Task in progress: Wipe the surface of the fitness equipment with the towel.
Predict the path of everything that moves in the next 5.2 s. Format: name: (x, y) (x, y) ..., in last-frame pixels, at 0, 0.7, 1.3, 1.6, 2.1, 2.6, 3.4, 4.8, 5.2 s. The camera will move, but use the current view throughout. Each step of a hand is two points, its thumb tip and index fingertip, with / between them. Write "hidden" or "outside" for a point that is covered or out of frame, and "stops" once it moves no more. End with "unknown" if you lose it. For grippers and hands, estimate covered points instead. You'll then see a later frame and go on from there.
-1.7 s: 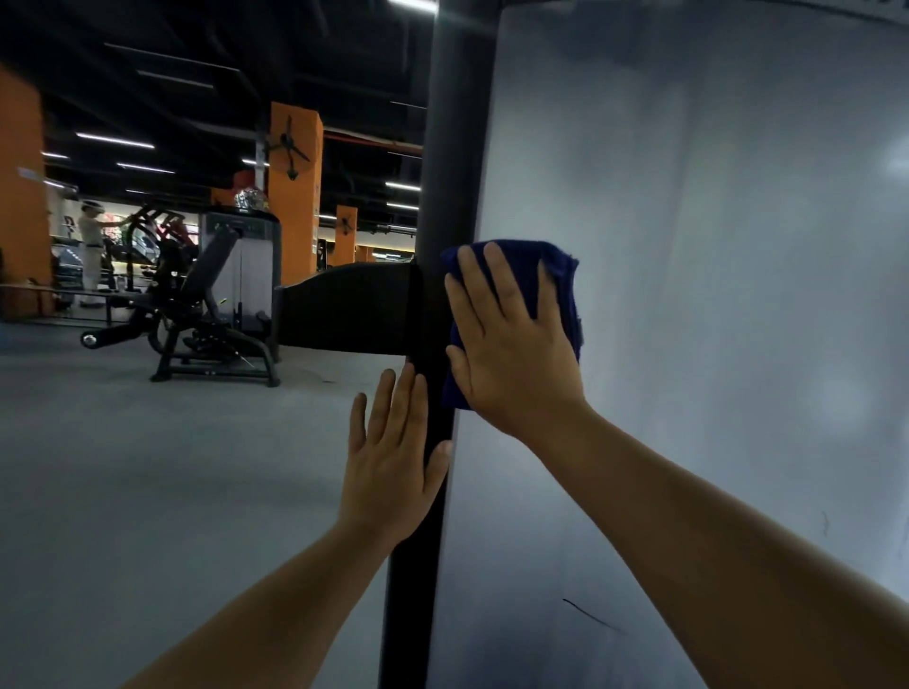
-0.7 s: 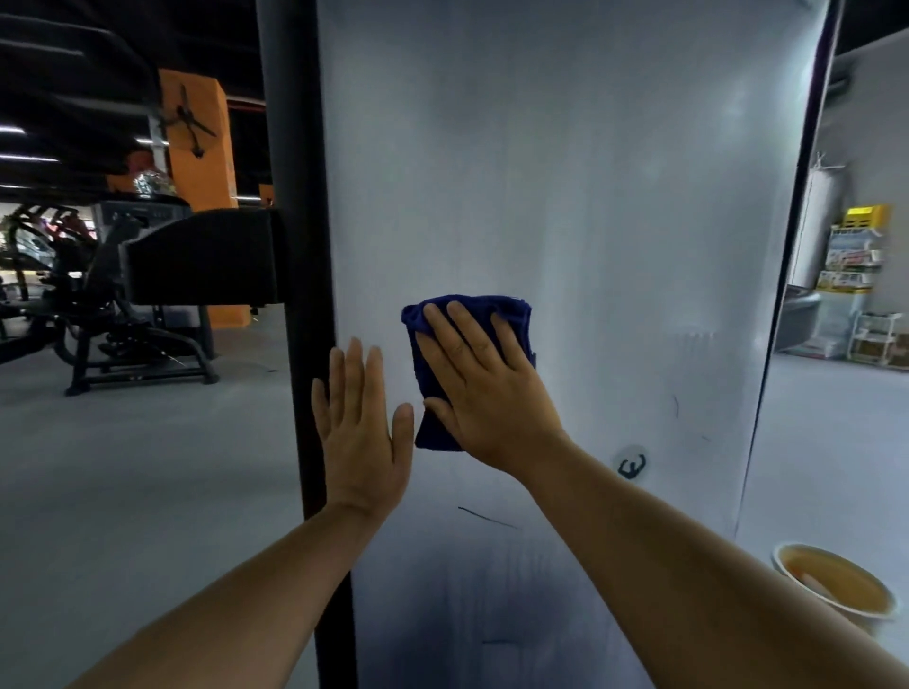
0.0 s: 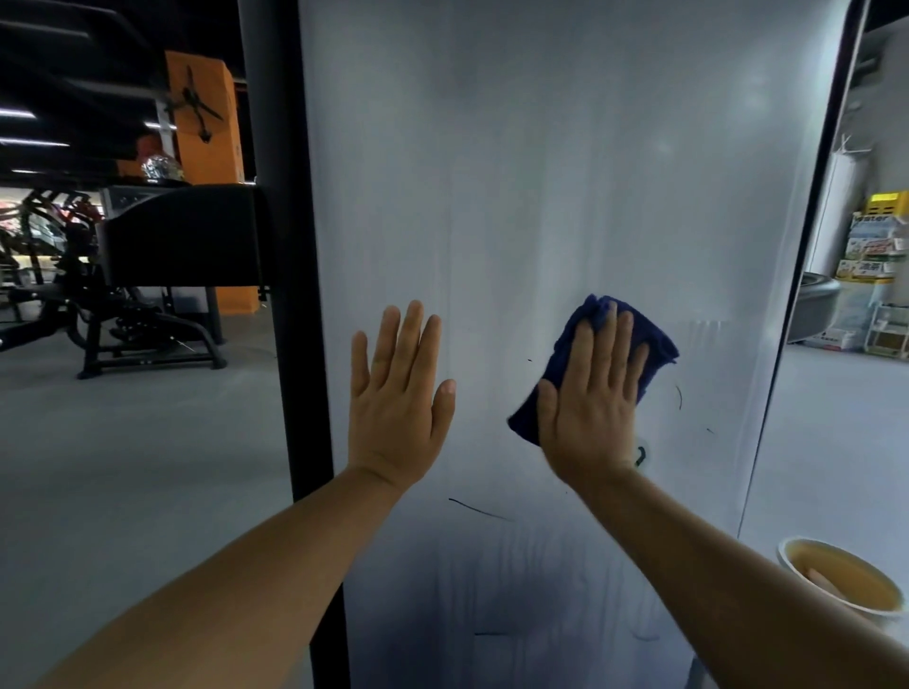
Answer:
dark blue towel: (596, 364) (593, 383) (539, 392) (568, 385) (661, 382) (731, 383) (701, 431) (707, 435) (709, 425)
left hand: (442, 374)/(425, 316) (443, 377)/(427, 319) (452, 377)/(437, 317) (515, 387)/(522, 329) (594, 403)/(618, 344) (589, 434)/(624, 379) (607, 440)/(613, 384) stops
right hand: (551, 371)/(593, 319) (557, 393)/(563, 353) (487, 415)/(492, 356) (518, 409)/(515, 355) (618, 397)/(620, 342) (698, 389)/(718, 338) (667, 439)/(685, 388) (679, 445)/(681, 415) (680, 436)/(678, 401)

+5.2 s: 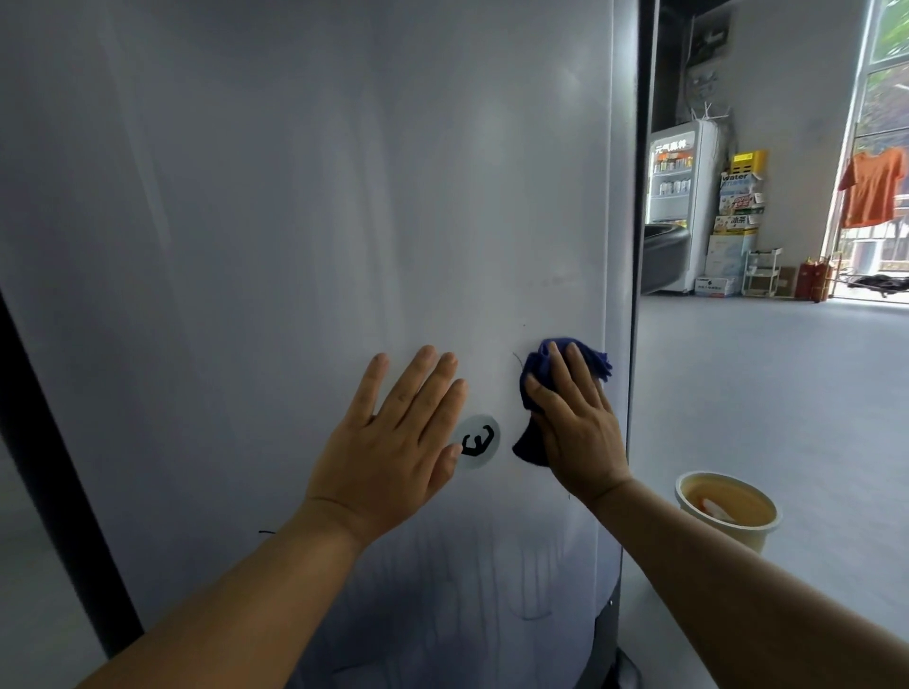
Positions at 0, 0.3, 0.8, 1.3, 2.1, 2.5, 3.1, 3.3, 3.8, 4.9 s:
dark blue towel: (560, 389) (550, 353) (557, 412) (520, 383) (505, 384) (561, 330) (622, 349) (628, 375) (572, 407) (600, 407)
left hand: (449, 430)/(444, 367) (450, 430)/(447, 366) (447, 431)/(446, 371) (454, 438)/(461, 373) (459, 441)/(457, 368) (442, 436)/(453, 370) (443, 422)/(458, 350) stops
right hand: (535, 406)/(528, 369) (524, 368)/(518, 336) (531, 425)/(528, 383) (486, 397)/(495, 342) (476, 399)/(480, 344) (541, 334)/(552, 286) (606, 371)/(611, 341) (621, 361)/(628, 339) (558, 388)/(592, 368) (602, 384)/(600, 381)

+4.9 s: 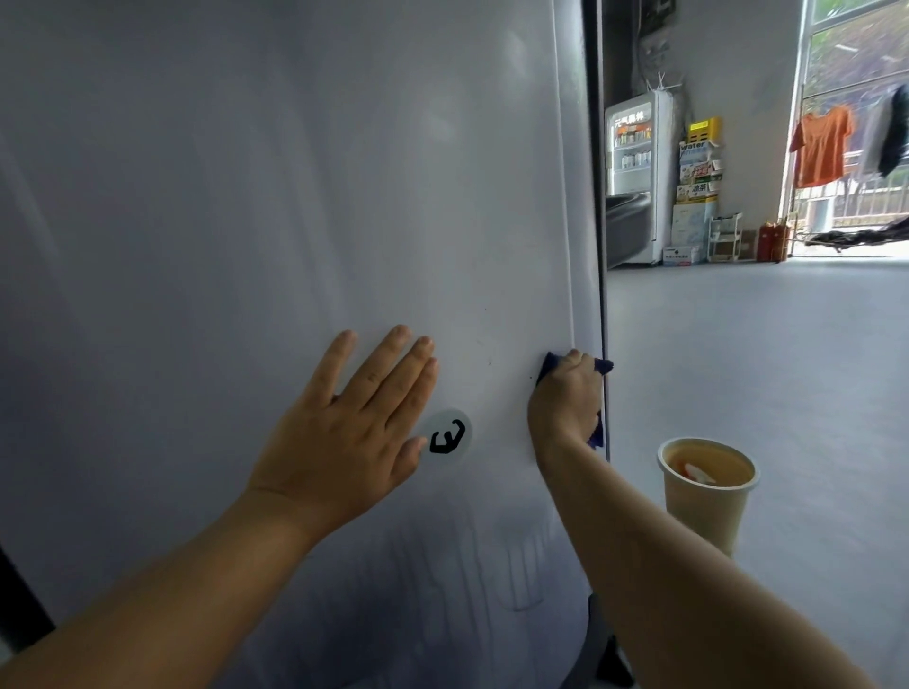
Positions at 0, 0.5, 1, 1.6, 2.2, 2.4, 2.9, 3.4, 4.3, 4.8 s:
dark blue towel: (574, 386) (574, 383) (532, 414) (551, 404) (524, 415) (504, 397) (542, 453) (526, 417) (536, 437) (538, 421)
right hand: (573, 363)/(572, 360) (578, 361)/(566, 364) (507, 416)/(535, 371) (544, 407)/(542, 370) (496, 436)/(501, 392) (489, 415)/(491, 370) (519, 459)/(546, 416) (522, 429)/(525, 384) (488, 454)/(514, 405) (502, 431)/(528, 385)

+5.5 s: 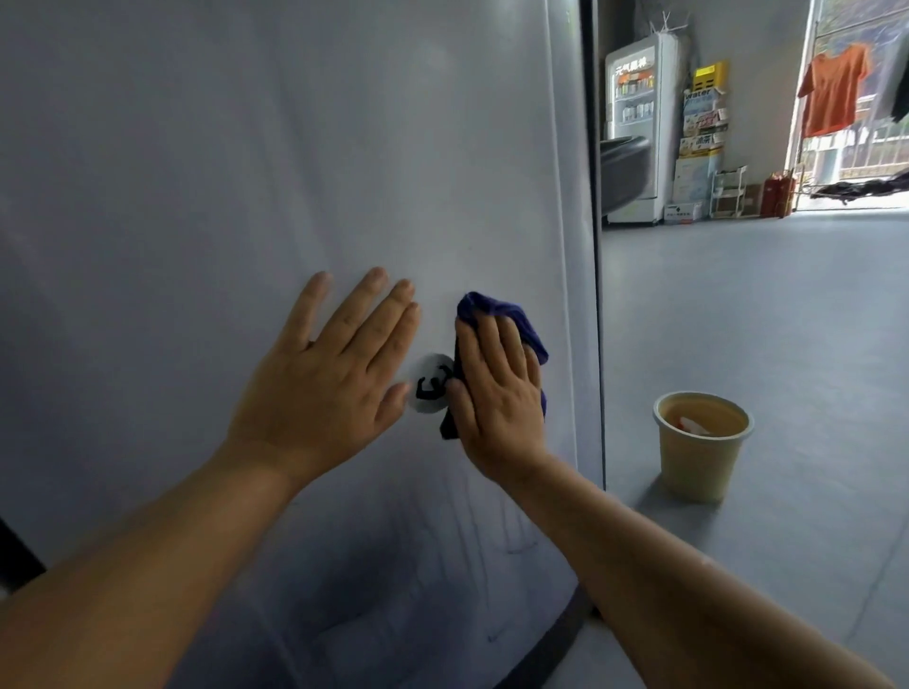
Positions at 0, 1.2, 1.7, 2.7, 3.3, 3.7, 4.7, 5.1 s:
dark blue towel: (494, 355) (503, 385) (573, 350) (564, 407) (427, 409) (298, 454) (43, 369) (121, 520)
left hand: (399, 365)/(402, 287) (456, 381)/(451, 319) (495, 390)/(509, 331) (506, 420)/(502, 366) (334, 479)/(332, 408) (193, 521)/(148, 434) outside outside
right hand: (459, 371)/(473, 318) (459, 410)/(500, 343) (546, 355)/(574, 313) (554, 396)/(575, 371) (364, 419)/(421, 365) (241, 487)/(271, 406) outside (75, 587)/(28, 514)

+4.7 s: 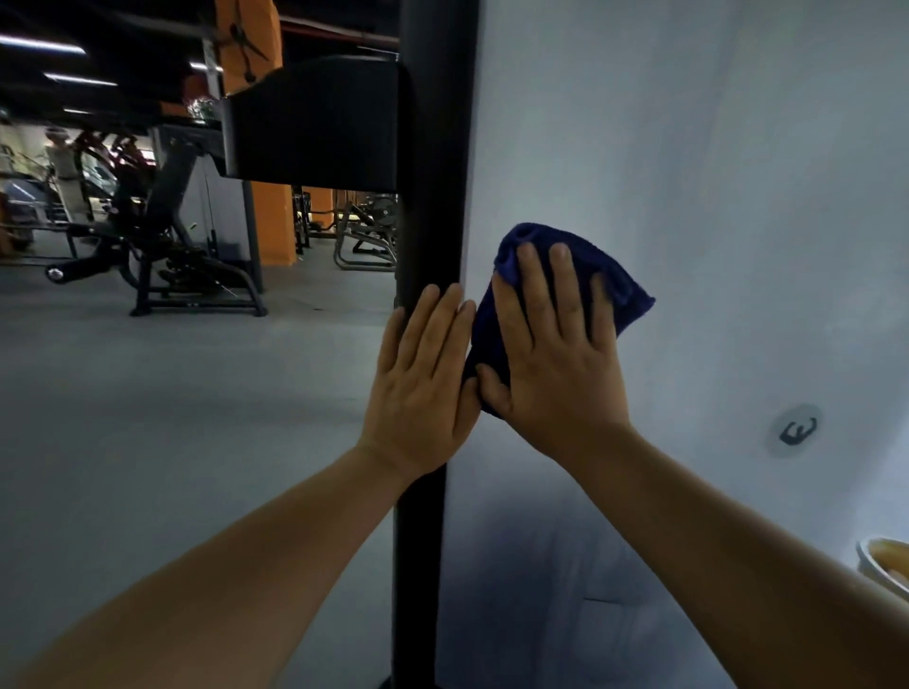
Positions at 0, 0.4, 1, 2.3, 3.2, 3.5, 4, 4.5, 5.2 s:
dark blue towel: (554, 310) (505, 436) (687, 502) (622, 567) (611, 518) (564, 432) (521, 370) (515, 535) (661, 562)
left hand: (475, 364)/(461, 301) (474, 336)/(469, 294) (527, 408)/(504, 341) (527, 415)/(509, 350) (507, 464)/(502, 403) (466, 505)/(467, 447) (424, 485)/(426, 441) (441, 488)/(448, 452) (628, 545)/(654, 507)
right hand: (481, 350)/(514, 262) (447, 470)/(462, 405) (654, 515)/(702, 458) (572, 585)/(581, 539) (555, 528)/(578, 473) (507, 457)/(496, 393) (459, 393)/(460, 329) (481, 584)/(454, 516) (602, 591)/(601, 534)

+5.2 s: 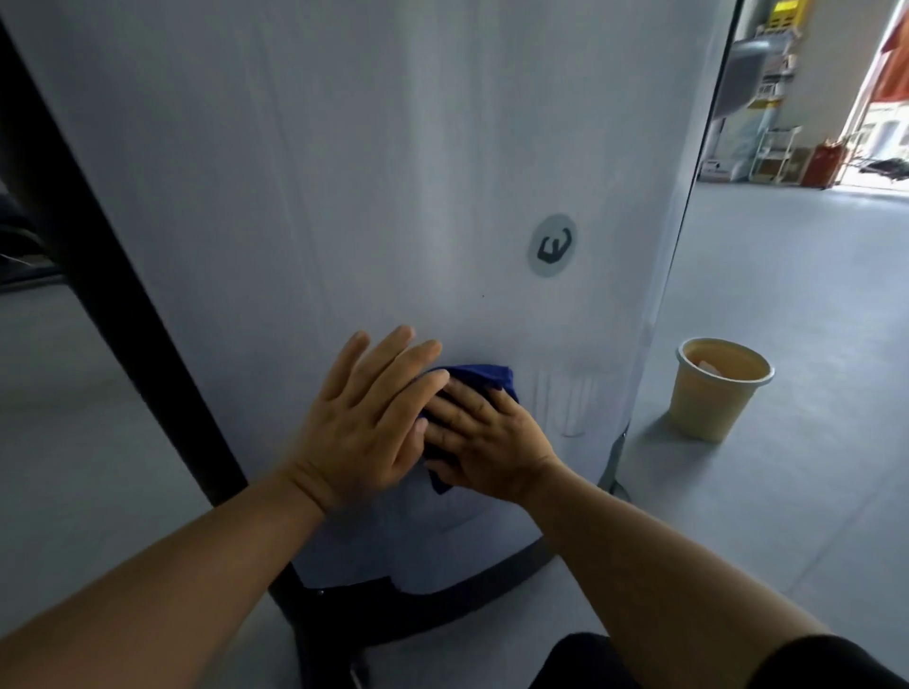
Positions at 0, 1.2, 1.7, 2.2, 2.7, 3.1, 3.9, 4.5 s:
dark blue towel: (472, 409) (566, 404) (626, 378) (613, 413) (601, 442) (614, 426) (602, 429) (544, 455)
left hand: (420, 402)/(432, 358) (534, 369)/(573, 322) (566, 382)/(595, 330) (569, 379)/(598, 330) (565, 379)/(595, 331) (567, 378)/(597, 332) (570, 379)/(599, 332) (487, 432)/(515, 386)
right hand: (425, 453)/(407, 401) (521, 409)/(569, 378) (617, 362)/(640, 343) unknown

